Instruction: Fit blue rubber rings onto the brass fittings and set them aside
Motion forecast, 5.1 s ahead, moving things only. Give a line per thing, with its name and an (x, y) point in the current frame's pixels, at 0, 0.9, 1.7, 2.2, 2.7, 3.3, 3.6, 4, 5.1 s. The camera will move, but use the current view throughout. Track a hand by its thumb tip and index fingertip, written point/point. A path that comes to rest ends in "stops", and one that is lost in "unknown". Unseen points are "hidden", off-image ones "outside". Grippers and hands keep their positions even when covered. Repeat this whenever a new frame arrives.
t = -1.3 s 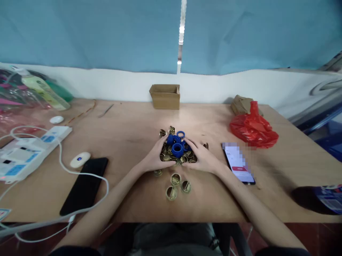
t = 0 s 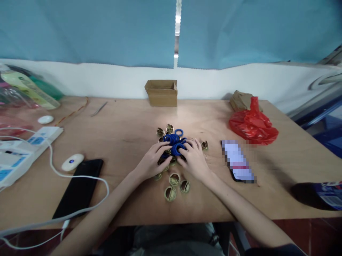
stack of blue rubber rings: (178, 149) (182, 164) (178, 164) stops
left hand: (170, 157)/(173, 147) (175, 171)/(179, 152) (175, 172)/(176, 159) (173, 167)/(173, 158) (170, 165)/(174, 160) (172, 165)/(175, 165) (173, 165)/(175, 166) (173, 165)/(175, 159) (171, 163)/(176, 155)
right hand: (177, 155)/(178, 155) (183, 173)/(182, 175) (181, 175)/(179, 166) (182, 165)/(178, 158) (179, 165)/(178, 163) (178, 163)/(177, 167) (178, 164)/(178, 166) (180, 168)/(179, 161) (174, 174)/(184, 169)

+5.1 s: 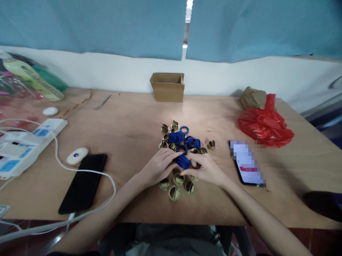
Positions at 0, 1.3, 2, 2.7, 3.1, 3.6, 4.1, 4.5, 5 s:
left hand: (176, 162)/(182, 154) (174, 160)/(179, 157) (174, 157)/(180, 153) (173, 156)/(175, 155) (171, 154)/(171, 153) (169, 151)/(170, 148) stops
right hand: (180, 174)/(190, 169) (185, 161)/(187, 162) (185, 159)/(186, 162) (188, 155)/(186, 156) (188, 156)/(187, 153) (187, 158)/(188, 157) (185, 159)/(190, 157) (194, 163)/(204, 161) (197, 163)/(205, 163)

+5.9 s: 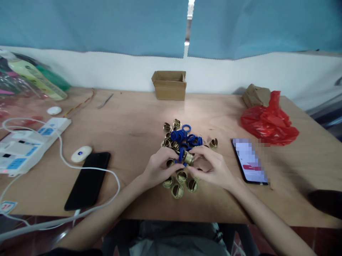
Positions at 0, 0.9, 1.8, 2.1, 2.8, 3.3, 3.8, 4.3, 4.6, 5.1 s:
blue rubber ring: (181, 156) (182, 157) (187, 163) (188, 161) (186, 159) stops
left hand: (183, 165)/(178, 162) (180, 163)/(179, 156) (182, 166)/(192, 159) (181, 165)/(188, 161) (180, 161)/(180, 157) stops
right hand: (190, 167)/(189, 154) (188, 166)/(187, 153) (186, 169)/(186, 153) (188, 166)/(191, 159) (188, 166)/(192, 160) (190, 165)/(191, 161) (187, 161)/(192, 160) (188, 162)/(194, 160) (188, 164)/(194, 153) (188, 163)/(192, 156)

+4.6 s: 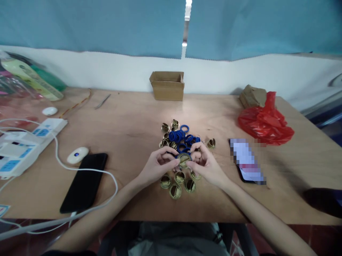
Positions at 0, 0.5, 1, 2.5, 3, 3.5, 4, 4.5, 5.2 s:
blue rubber ring: (183, 157) (183, 159) (183, 159) (180, 160) (173, 150) (170, 145) (171, 150) (174, 151) (174, 152)
brass fitting: (183, 160) (183, 162) (183, 162) (180, 156) (170, 151) (167, 146) (172, 150) (174, 151) (175, 152)
left hand: (180, 160)/(177, 156) (181, 162)/(178, 157) (180, 163)/(178, 158) (180, 167)/(175, 154) (174, 158)/(172, 143) (171, 151)/(166, 138) (168, 149)/(173, 143) (172, 150)/(176, 146) (172, 151)/(176, 146)
right hand: (185, 164)/(192, 153) (185, 163)/(190, 156) (186, 167)/(187, 156) (188, 165)/(185, 162) (194, 154)/(193, 155) (199, 151)/(198, 153) (208, 153)/(210, 156) (205, 150)/(205, 152) (204, 160)/(202, 161)

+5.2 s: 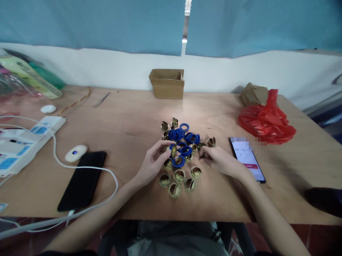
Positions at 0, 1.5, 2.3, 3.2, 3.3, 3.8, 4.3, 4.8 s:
blue rubber ring: (173, 151) (174, 152) (178, 158) (179, 162) stops
brass fitting: (174, 151) (174, 151) (177, 158) (178, 161) (178, 161) (178, 163) stops
left hand: (171, 150)/(175, 145) (171, 150)/(177, 144) (180, 169)/(181, 152) (181, 174)/(180, 157) (181, 174)/(180, 157) (182, 177)/(179, 158) (182, 176)/(180, 159) (180, 162)/(186, 158)
right hand: (203, 159)/(201, 160) (196, 154)/(194, 157) (188, 153)/(192, 162) (184, 160)/(187, 164) (185, 159)/(187, 164) (185, 159)/(189, 165) (181, 162)/(188, 166) (183, 159)/(189, 165)

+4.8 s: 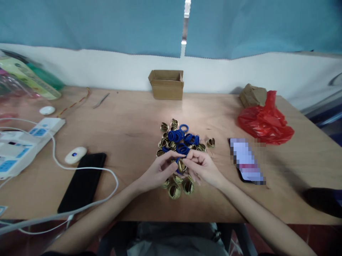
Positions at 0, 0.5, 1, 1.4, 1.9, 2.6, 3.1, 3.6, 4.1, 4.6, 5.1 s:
blue rubber ring: (180, 166) (178, 166) (179, 162) (179, 162) (180, 162) (145, 139) hidden hidden hidden hidden (142, 144)
brass fitting: (181, 166) (179, 164) (180, 163) (178, 162) (176, 162) (143, 137) (142, 139) (140, 141) stops
blue rubber ring: hidden hidden hidden hidden hidden hidden (168, 151) (165, 149) (160, 155) (163, 152) (179, 161)
left hand: (180, 163)/(186, 159) (179, 158)/(182, 161) (179, 160)/(185, 153) (180, 167)/(185, 156) (181, 171)/(179, 159) (147, 140)/(146, 138) (163, 145)/(165, 142) (166, 148)/(168, 147) (162, 149)/(162, 148) (162, 150)/(163, 153) (174, 166)/(180, 165)
right hand: (183, 160)/(189, 166) (179, 161)/(184, 168) (183, 157)/(186, 163) (183, 160)/(188, 158) (189, 162)/(193, 158) (195, 148)/(197, 152) (192, 152)/(191, 152) (191, 154)/(190, 154) (190, 154)/(189, 155) (190, 155)/(190, 156) (182, 172)/(181, 154)

